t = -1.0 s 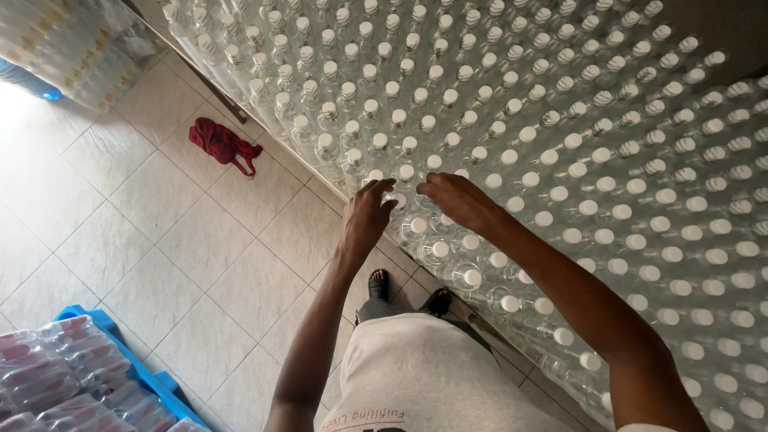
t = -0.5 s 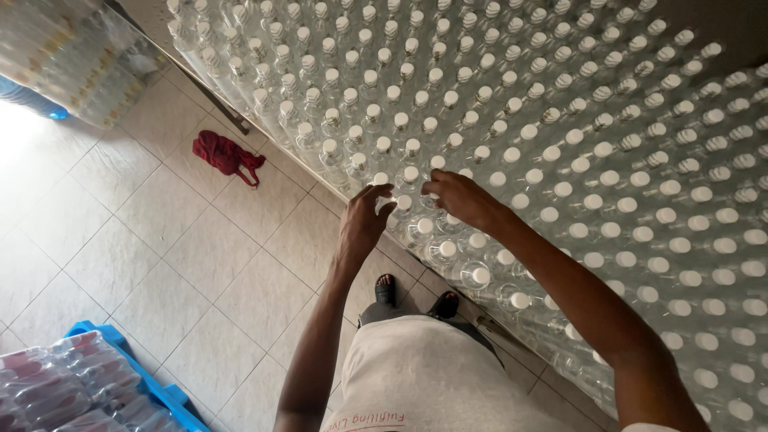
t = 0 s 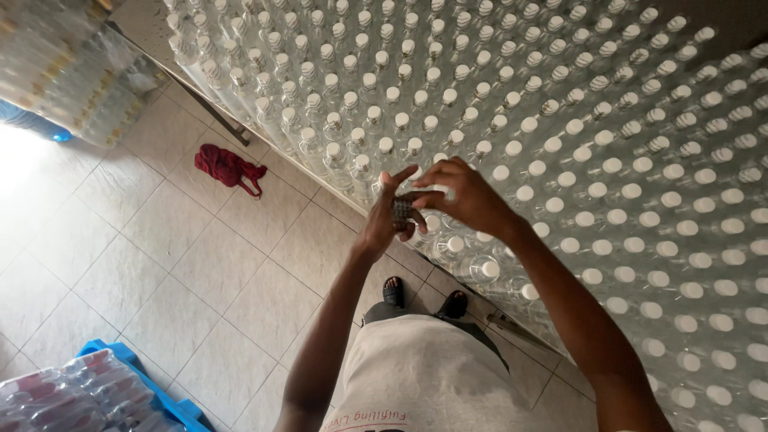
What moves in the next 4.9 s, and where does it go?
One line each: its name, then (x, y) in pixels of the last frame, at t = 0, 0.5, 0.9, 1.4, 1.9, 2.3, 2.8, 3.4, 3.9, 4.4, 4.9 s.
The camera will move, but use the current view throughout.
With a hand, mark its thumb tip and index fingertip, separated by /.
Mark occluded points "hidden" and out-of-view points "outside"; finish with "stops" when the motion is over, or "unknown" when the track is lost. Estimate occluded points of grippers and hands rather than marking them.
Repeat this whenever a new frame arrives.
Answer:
stack of plastic cap seal sleeves: (401, 211) (410, 218) (412, 224) (409, 236) (405, 240) (411, 239) (403, 236) (404, 237) hidden hidden hidden
single clear plastic cap seal: hidden hidden (438, 214) (438, 222) (433, 226) (435, 225) (431, 220) (432, 225) (430, 229) (430, 226) (426, 225)
left hand: (384, 176)/(414, 174) (404, 184)/(430, 188) (446, 218)/(445, 210) (442, 230)/(434, 215) (435, 229)/(429, 214) (444, 233)/(434, 218) (434, 228)/(423, 215) (432, 226)/(431, 221) (432, 231)/(427, 228) (435, 229)/(432, 221) (432, 229)/(428, 218)
right hand: (417, 207)/(418, 188) (418, 209)/(421, 197) (440, 215)/(442, 199) (444, 226)/(440, 208) (438, 226)/(434, 217) (440, 223)/(431, 214) (445, 222)/(437, 209) (444, 225)/(436, 220) (446, 234)/(435, 225) (440, 232)/(435, 216) (436, 237)/(427, 224)

